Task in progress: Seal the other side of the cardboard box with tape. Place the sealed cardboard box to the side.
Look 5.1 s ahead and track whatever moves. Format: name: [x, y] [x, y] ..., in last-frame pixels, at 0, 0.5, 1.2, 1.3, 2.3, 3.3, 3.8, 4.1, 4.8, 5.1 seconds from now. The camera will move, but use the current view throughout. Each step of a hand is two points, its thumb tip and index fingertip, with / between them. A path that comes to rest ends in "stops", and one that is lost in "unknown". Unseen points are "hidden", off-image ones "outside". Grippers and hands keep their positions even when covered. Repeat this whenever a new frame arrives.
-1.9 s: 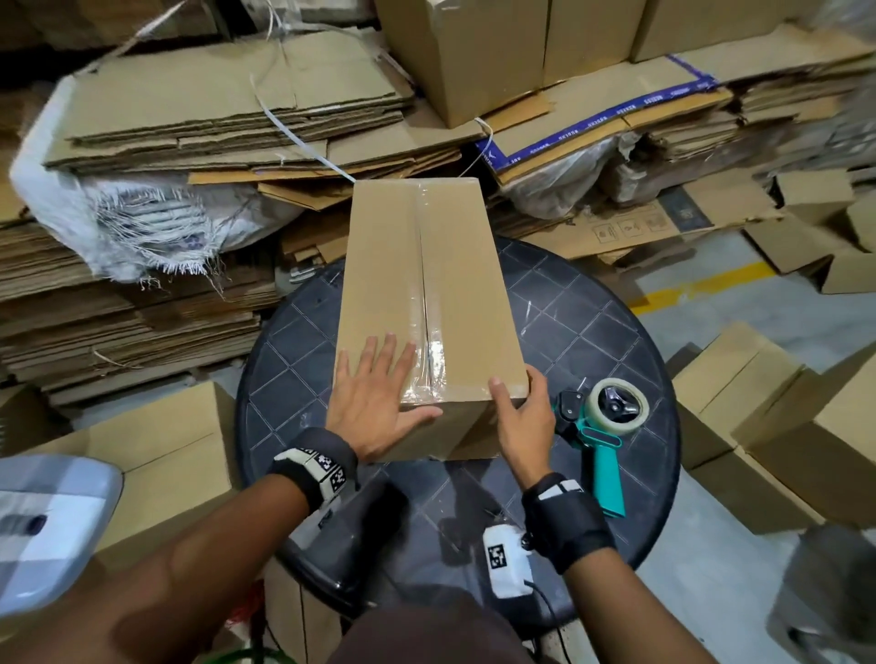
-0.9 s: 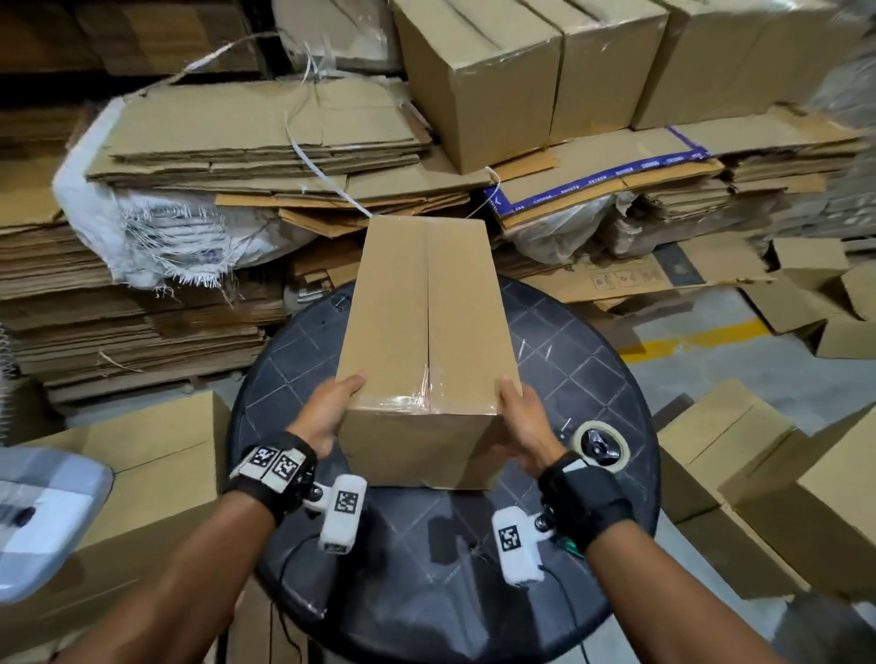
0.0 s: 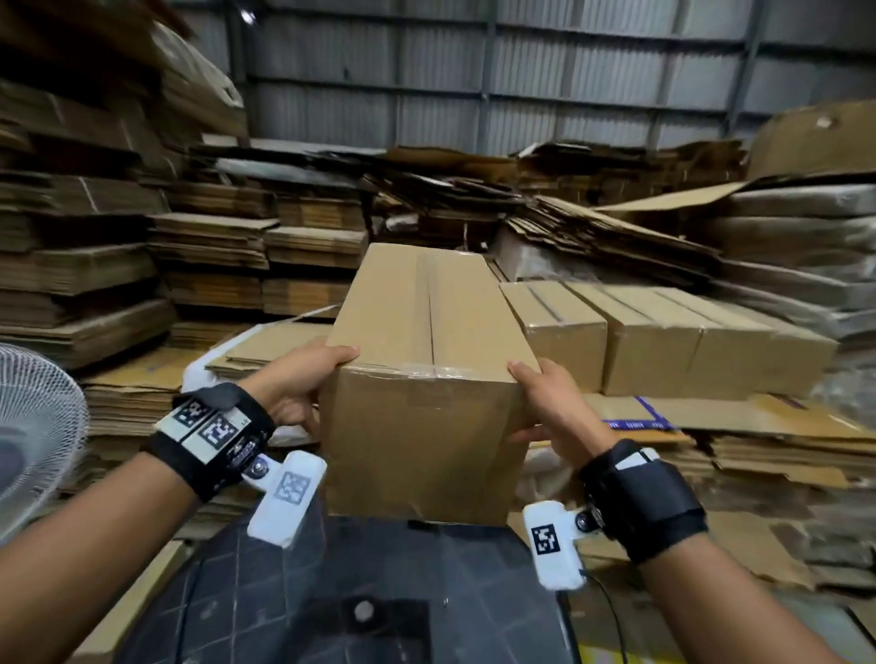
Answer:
taped cardboard box: [428, 383] [395, 297] [397, 305] [398, 314] [404, 333] stops
left hand: [360, 345]/[369, 353] [336, 263]/[329, 246] [387, 309]/[380, 287] [384, 316]/[378, 297] [418, 310]/[413, 282] [514, 539]/[496, 483] outside outside outside outside
right hand: [512, 358]/[517, 365] [432, 322]/[453, 269] [435, 312]/[435, 281] [437, 314]/[433, 291] [444, 320]/[454, 288] [564, 548]/[595, 501] outside outside outside outside

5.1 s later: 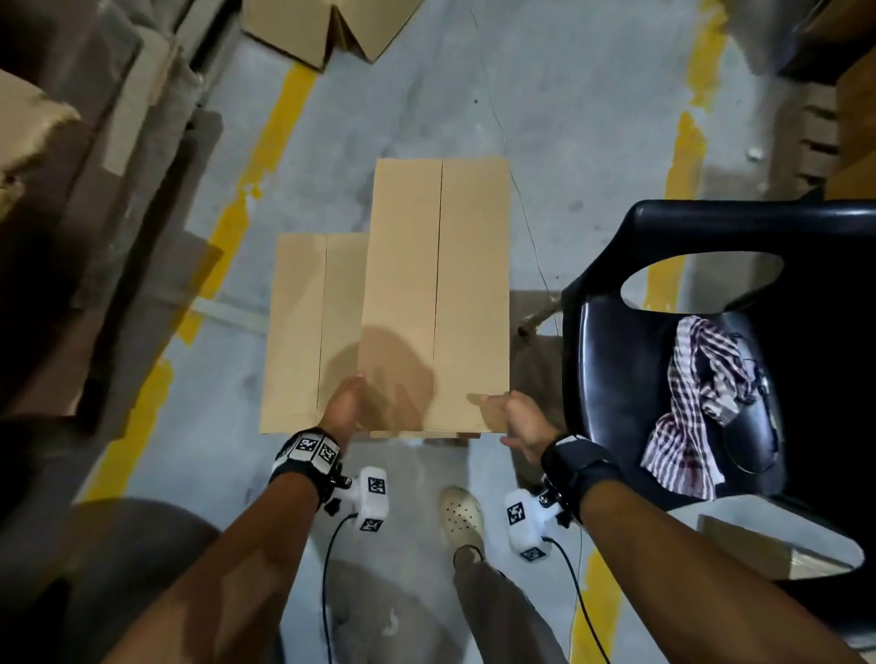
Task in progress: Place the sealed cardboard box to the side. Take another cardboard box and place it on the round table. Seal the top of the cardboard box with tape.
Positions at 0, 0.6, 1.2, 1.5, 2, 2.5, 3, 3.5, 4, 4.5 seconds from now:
plain cardboard box: [435, 298] [341, 312] hidden hidden hidden hidden hidden hidden hidden hidden
left hand: [367, 380]/[376, 390] [235, 350]/[220, 349] unknown
right hand: [475, 401]/[481, 400] [428, 319]/[457, 308] unknown

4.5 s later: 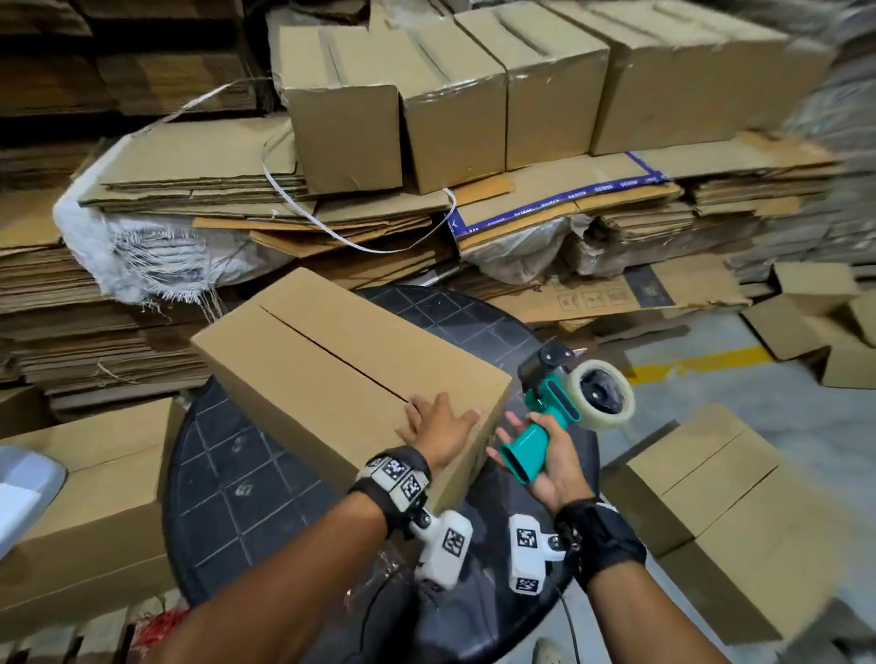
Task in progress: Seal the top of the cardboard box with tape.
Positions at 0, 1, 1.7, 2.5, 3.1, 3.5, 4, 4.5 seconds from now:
plain cardboard box: [349, 383] [386, 413] [410, 415] stops
teal tape dispenser with tape roll: [564, 404] [526, 327] [478, 321] [342, 330] [308, 334] [298, 338] [310, 341] [314, 359]
left hand: [478, 412]/[448, 396] [495, 421]/[469, 403] [411, 340]/[429, 336] [289, 371]/[289, 361] [270, 370]/[274, 368] [239, 374]/[254, 375] [227, 365]/[231, 369] [262, 387]/[250, 385]
right hand: [526, 416]/[526, 419] [519, 369]/[529, 361] [495, 359]/[501, 365] [364, 370]/[375, 372] [321, 373]/[328, 371] [314, 373]/[317, 368] [328, 369]/[331, 365] [327, 387]/[332, 380]

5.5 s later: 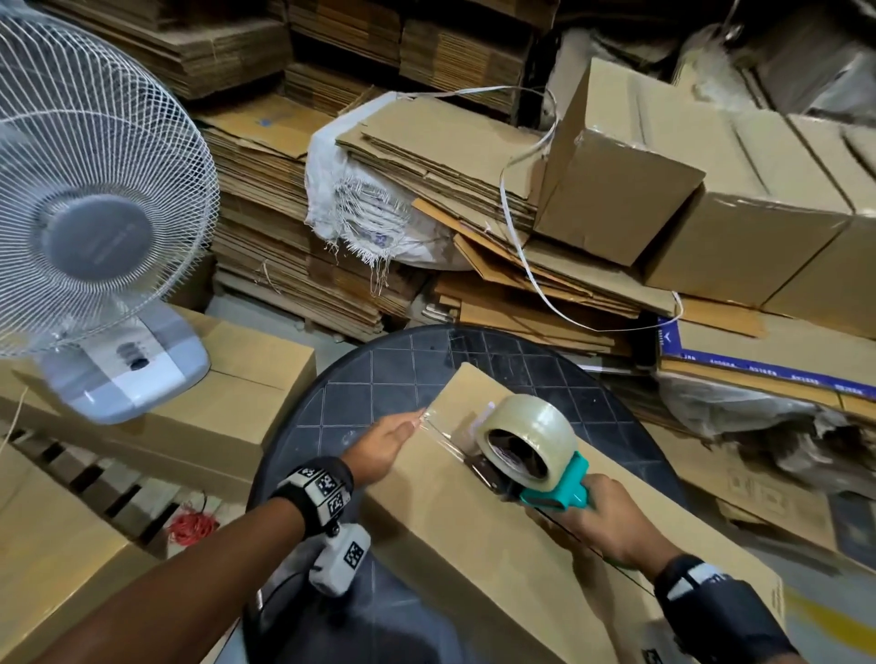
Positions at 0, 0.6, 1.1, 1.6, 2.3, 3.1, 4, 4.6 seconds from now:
plain cardboard box: [541, 534] [562, 546] [564, 566] [551, 564] [555, 570] [552, 562] stops
teal tape dispenser with tape roll: [527, 461] [543, 470] [604, 512] [686, 590] [704, 597] [666, 571] [621, 521] [594, 513]
left hand: [417, 421]/[431, 414] [462, 475]/[457, 419] [483, 488]/[461, 420] [478, 478]/[457, 422] [495, 481]/[482, 459] [434, 402]/[442, 403] [375, 381]/[380, 383] [371, 414]/[372, 408]
right hand: [550, 514]/[552, 506] [564, 528]/[569, 521] [634, 578]/[637, 573] [718, 660]/[730, 653] [724, 662]/[738, 651] [701, 637]/[699, 621] [652, 587]/[657, 582] [629, 575]/[632, 563]

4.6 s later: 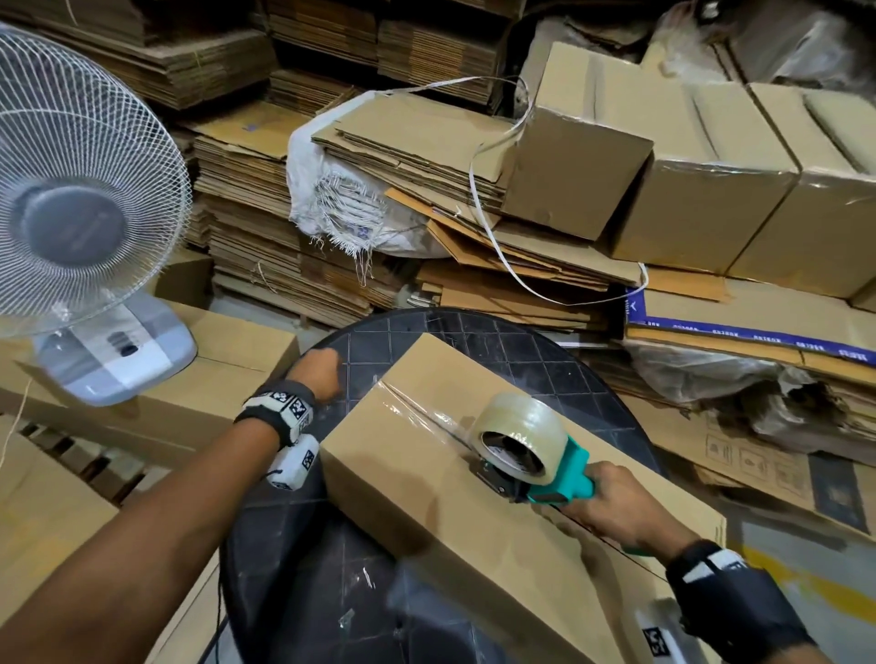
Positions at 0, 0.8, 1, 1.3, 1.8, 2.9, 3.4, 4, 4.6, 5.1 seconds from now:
plain cardboard box: [506, 507] [511, 518] [507, 515] [514, 514] [516, 519] [519, 515] [509, 490] [499, 490] [497, 485] [501, 475]
teal tape dispenser with tape roll: [528, 455] [544, 460] [595, 491] [591, 496] [608, 504] [693, 565] [665, 526] [749, 567] [763, 620] [775, 610]
left hand: [331, 380]/[335, 376] [393, 377]/[390, 402] [396, 377]/[386, 401] [400, 375]/[352, 358] [455, 464]/[441, 415] [609, 611]/[562, 517] [568, 530]/[547, 462] [575, 536]/[543, 463] [683, 651]/[646, 545] [694, 654]/[663, 542]
right hand: [557, 507]/[561, 498] [562, 509]/[574, 501] [615, 547]/[622, 534] [623, 552]/[628, 537] [627, 561]/[636, 551] [706, 627]/[712, 610] [672, 591]/[675, 571] [780, 651]/[780, 640] outside outside

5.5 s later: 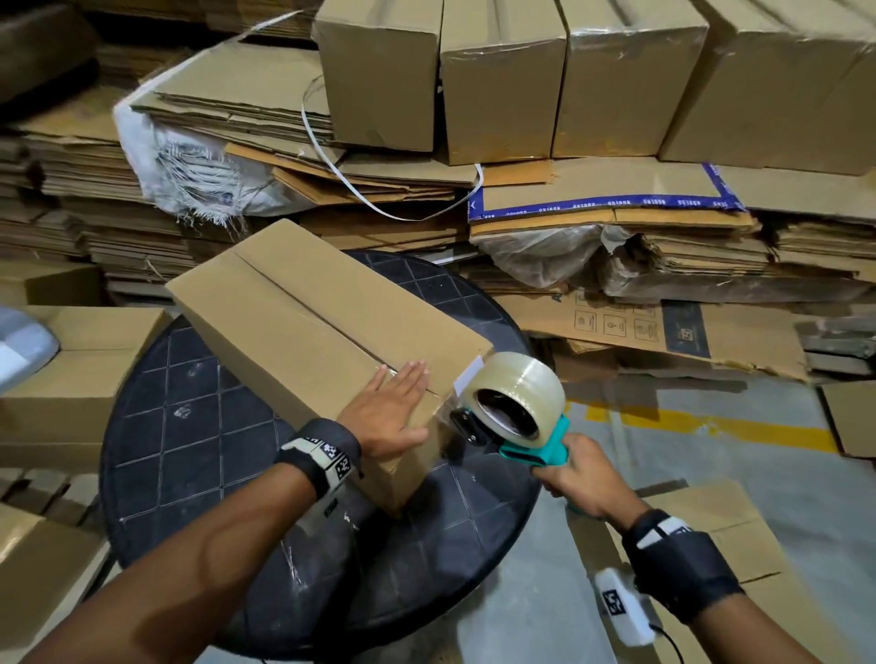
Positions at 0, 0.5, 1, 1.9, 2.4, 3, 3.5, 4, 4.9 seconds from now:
plain cardboard box: [331, 352] [329, 351] [330, 351] [270, 343] [262, 332] [235, 330] [228, 333] [235, 331] [248, 334]
teal tape dispenser with tape roll: [515, 413] [525, 453] [488, 422] [495, 442] [477, 442] stops
left hand: [426, 432]/[431, 368] [426, 429]/[429, 369] [426, 430]/[429, 372] [403, 377]/[377, 335] [410, 370]/[383, 329] [356, 363]/[370, 327] [368, 371]/[367, 329] [366, 372]/[367, 332] [332, 357]/[341, 321]
right hand: [535, 473]/[538, 467] [539, 500]/[554, 495] [511, 474]/[520, 465] [473, 468]/[474, 482] [475, 431]/[488, 449] [440, 347]/[432, 350] [418, 320]/[401, 349] [398, 330]/[409, 359] [415, 328]/[416, 356]

